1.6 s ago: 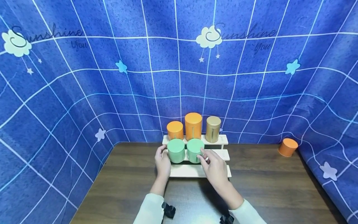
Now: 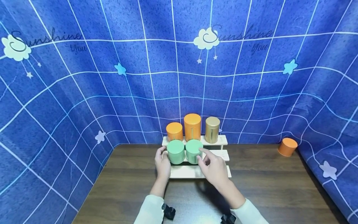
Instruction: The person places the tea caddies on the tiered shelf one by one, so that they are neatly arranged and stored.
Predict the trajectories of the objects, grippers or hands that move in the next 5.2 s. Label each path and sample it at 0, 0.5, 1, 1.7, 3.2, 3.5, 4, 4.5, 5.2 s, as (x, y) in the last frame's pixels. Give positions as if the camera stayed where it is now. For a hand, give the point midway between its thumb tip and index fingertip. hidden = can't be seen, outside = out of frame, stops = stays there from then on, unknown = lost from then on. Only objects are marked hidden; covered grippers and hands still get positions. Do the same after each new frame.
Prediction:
small orange tea caddy: (288, 147) (288, 147) (288, 147) (288, 147) (288, 147) (288, 147) (287, 148) (283, 151) (276, 145)
right hand: (195, 153) (205, 151) (216, 145) (244, 133) (276, 140) (275, 143) (277, 147) (278, 149) (277, 141)

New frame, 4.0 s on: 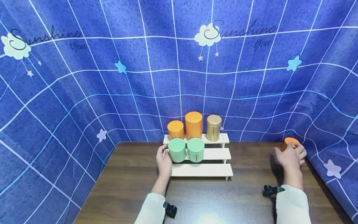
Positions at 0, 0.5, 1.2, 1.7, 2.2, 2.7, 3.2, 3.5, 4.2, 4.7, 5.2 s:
small orange tea caddy: (290, 146) (286, 149) (279, 143) (277, 139) (277, 139) (275, 138) (267, 137) (261, 137) (245, 142) (238, 143) (231, 144)
right hand: (280, 145) (281, 148) (280, 139) (278, 133) (277, 131) (273, 130) (264, 129) (259, 131) (241, 137) (234, 139) (228, 142)

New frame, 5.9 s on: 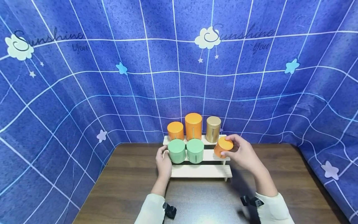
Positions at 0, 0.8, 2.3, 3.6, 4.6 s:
small orange tea caddy: (223, 147) (217, 151) stops
right hand: (220, 147) (213, 150) stops

